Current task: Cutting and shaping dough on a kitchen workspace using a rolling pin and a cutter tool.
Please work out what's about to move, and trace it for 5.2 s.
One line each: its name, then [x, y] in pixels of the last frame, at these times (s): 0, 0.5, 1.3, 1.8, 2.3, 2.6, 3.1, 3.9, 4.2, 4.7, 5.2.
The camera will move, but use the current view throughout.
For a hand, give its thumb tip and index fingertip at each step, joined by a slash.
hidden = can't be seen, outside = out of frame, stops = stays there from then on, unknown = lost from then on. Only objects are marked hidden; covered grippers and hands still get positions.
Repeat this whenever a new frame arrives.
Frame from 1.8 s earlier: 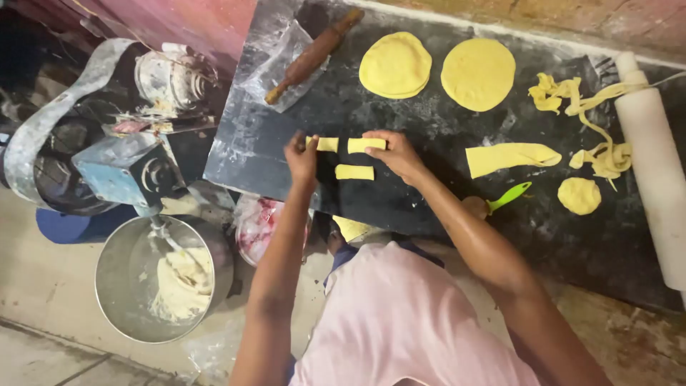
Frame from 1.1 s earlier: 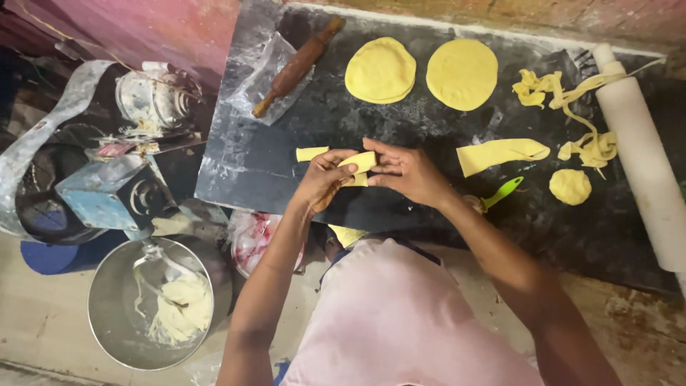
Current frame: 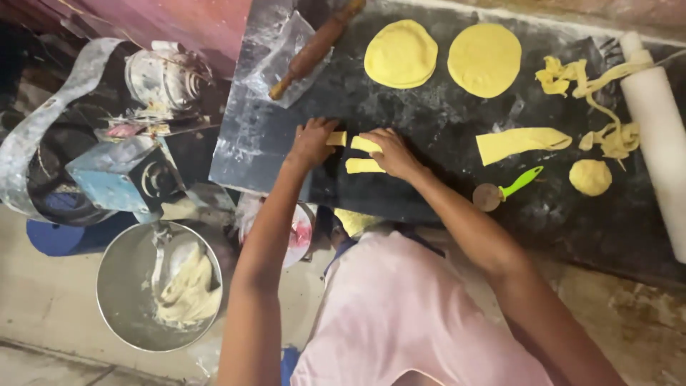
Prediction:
small rectangular dough strip: [333, 138] [373, 129] [369, 141] [361, 137] [358, 138] [358, 138] [358, 138] [361, 137] [362, 137] [355, 136] [348, 147]
small rectangular dough strip: [367, 145] [364, 154] [364, 154] [364, 154] [364, 154] [364, 154] [364, 154] [364, 148] [366, 149] [363, 147] [358, 157]
large piece of yellow dough: [521, 142] [521, 142] [521, 142] [521, 142] [521, 142] [521, 142] [521, 142] [521, 142] [521, 142] [521, 142] [536, 148]
green-handled cutter wheel: [506, 190] [506, 190] [506, 190] [506, 190] [506, 190] [506, 190] [506, 190] [506, 190] [506, 203] [522, 209] [522, 209]
left hand: [332, 151]/[337, 122] [367, 139]/[374, 130] [359, 148]/[355, 135] [350, 142]/[352, 133] [341, 149]/[333, 133] [347, 177]/[342, 166] [345, 159]/[339, 147] [364, 161]/[369, 129] [362, 166]/[363, 130] [370, 150]/[356, 111] [516, 163]/[521, 140]
right hand: [371, 156]/[364, 134] [393, 155]/[387, 134] [376, 145]/[377, 135] [374, 139]/[373, 132] [381, 146]/[386, 140] [370, 174]/[376, 169] [368, 158]/[376, 143] [469, 157]/[472, 146] [504, 220]/[515, 195] [532, 143]/[554, 123] [600, 126]/[614, 114]

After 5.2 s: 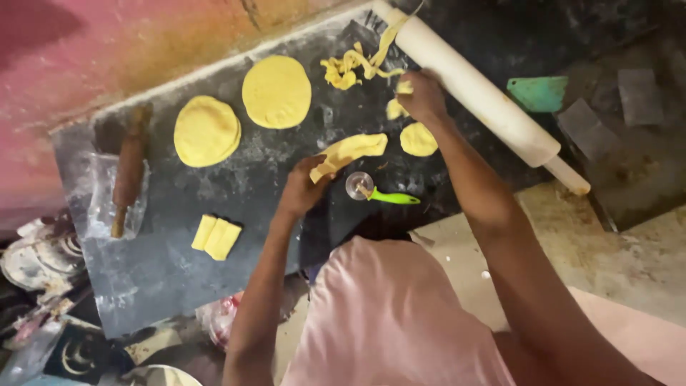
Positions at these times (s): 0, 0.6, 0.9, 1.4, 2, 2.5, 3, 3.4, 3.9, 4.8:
large piece of yellow dough: [348, 151] [363, 152] [317, 149] [298, 180] [274, 183] [276, 161] [269, 146] [271, 144] [283, 158] [293, 168]
tangle of dough trimmings: [401, 99] [375, 97] [359, 117] [301, 170] [289, 183] [318, 188] [324, 175] [328, 165] [339, 130] [343, 125]
small round dough ball: [418, 139] [423, 139] [432, 153] stops
long thin dough strand: [387, 39] [387, 39] [387, 39] [387, 39] [387, 39] [387, 39] [382, 61] stops
left hand: [333, 178]/[325, 158] [351, 161]/[352, 142] [308, 162]/[294, 143] [284, 188]/[282, 180] [260, 172]/[267, 171] [263, 145]/[256, 142] [266, 134]/[262, 127] [274, 140]/[263, 123] [290, 153]/[280, 133] [218, 194]/[270, 163]
right hand: [396, 97]/[403, 80] [404, 139]/[418, 110] [363, 121]/[358, 109] [300, 182]/[289, 170] [278, 188]/[271, 170] [322, 195]/[302, 178] [326, 145]/[335, 121] [327, 156]/[330, 154] [345, 137]/[336, 106] [279, 151]/[284, 156]

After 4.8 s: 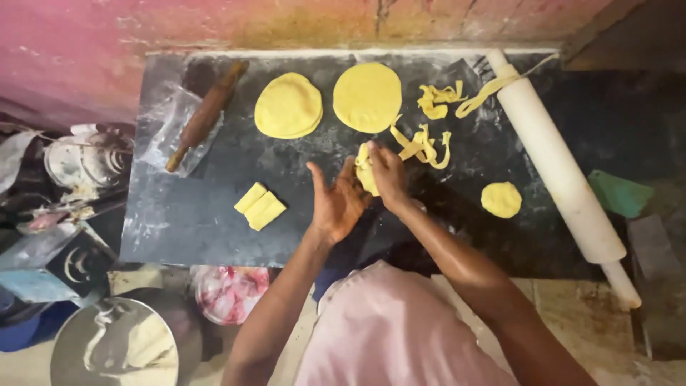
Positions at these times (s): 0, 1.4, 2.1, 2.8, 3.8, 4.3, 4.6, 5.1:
large piece of yellow dough: [368, 169] [370, 175] [364, 167] [359, 177] [383, 180] [411, 174] [415, 170] [412, 162]
small round dough ball: [501, 199] [501, 199] [481, 186] [446, 213] [499, 181] stops
left hand: [307, 167]/[356, 157] [354, 161]/[382, 165] [387, 178]/[372, 144] [414, 180]/[428, 162] [369, 157]/[401, 165] [378, 157]/[376, 148] [376, 155]/[367, 139] [412, 160]/[436, 130]
right hand: [367, 149]/[365, 155] [366, 174]/[380, 151] [467, 184]/[486, 175] [438, 209]/[430, 200] [398, 196]/[413, 158] [417, 182]/[421, 164] [416, 186]/[429, 170] [414, 164]/[418, 155]

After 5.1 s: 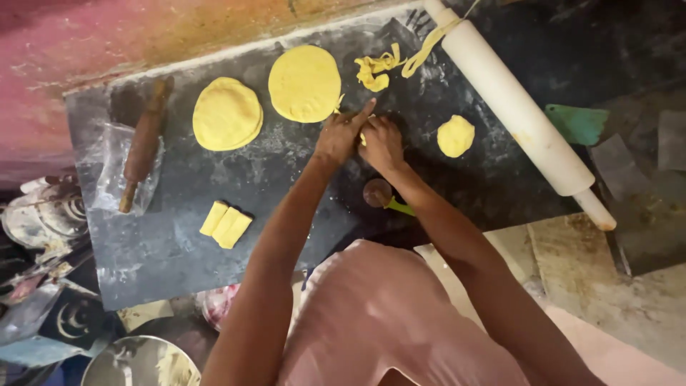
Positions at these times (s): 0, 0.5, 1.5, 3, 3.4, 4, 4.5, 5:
large piece of yellow dough: [363, 136] [417, 112] [333, 148] [326, 175] [344, 173] [326, 162] [308, 157] [311, 176]
left hand: [357, 138]/[372, 102] [384, 75]/[377, 41] [239, 227]/[236, 217] [312, 185]/[312, 161] [324, 167]/[342, 160] [308, 173]/[304, 161] [282, 164]/[283, 161] [292, 186]/[288, 172]
right hand: [360, 142]/[363, 131] [432, 100]/[427, 93] [319, 140]/[320, 121] [326, 201]/[323, 166] [357, 180]/[352, 160] [312, 167]/[316, 162] [282, 183]/[281, 145] [278, 200]/[259, 183]

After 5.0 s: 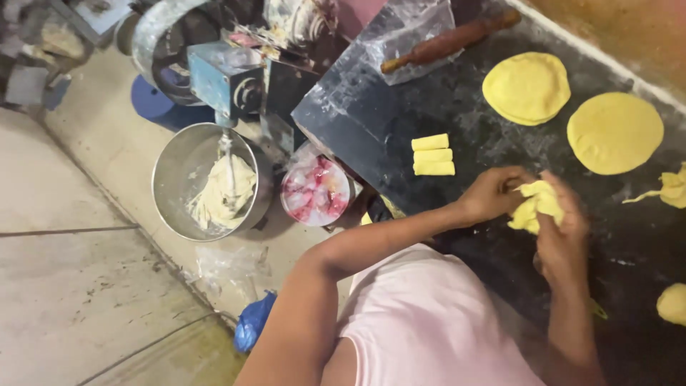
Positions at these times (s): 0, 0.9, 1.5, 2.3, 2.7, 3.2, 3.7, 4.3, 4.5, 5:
large piece of yellow dough: [537, 206] [535, 218] [560, 214] [549, 226] [521, 217] [651, 239] [625, 244] [539, 210] [529, 210] [524, 196]
left hand: [525, 198]/[534, 186] [438, 180]/[440, 158] [473, 191]/[482, 168] [549, 214]/[549, 210] [519, 201]/[525, 198] [666, 227]/[666, 224] [610, 217]/[621, 217] [467, 168]/[450, 153] [430, 180]/[428, 170] [437, 155]/[443, 151]
right hand: [541, 204]/[542, 176] [534, 199]/[540, 208] [558, 214]/[565, 206] [584, 218]/[615, 196] [659, 202]/[669, 196] [651, 239]/[646, 236] [663, 243]/outside [543, 196]/[557, 181] [509, 194]/[530, 192] [562, 192]/[549, 185]

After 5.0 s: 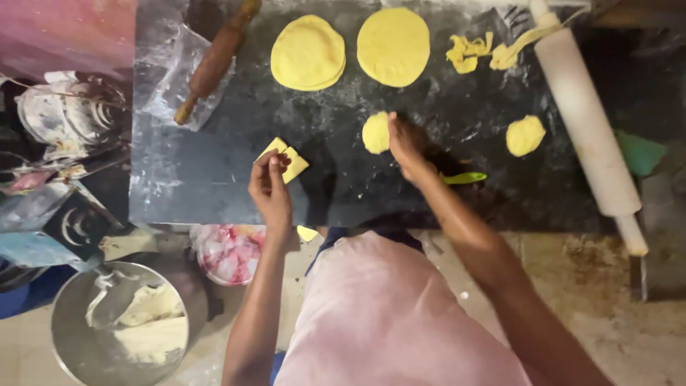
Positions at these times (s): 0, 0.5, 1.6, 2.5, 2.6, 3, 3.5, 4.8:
large piece of yellow dough: [378, 133] [367, 130] [359, 145] [361, 203] [373, 189] [436, 161] [364, 148] [368, 135]
left hand: [274, 160]/[279, 152] [274, 164]/[278, 157] [328, 160]/[321, 144] [356, 190]/[353, 173] [367, 179]/[367, 162] [421, 141]/[430, 126] [323, 131]/[335, 121] [299, 145]/[295, 130]
right hand: [399, 111]/[389, 110] [357, 112]/[370, 117] [351, 147]/[366, 126] [460, 101]/[468, 66] [459, 110]/[488, 65] [438, 136]/[441, 120] [363, 153]/[362, 122] [384, 104]/[382, 90]

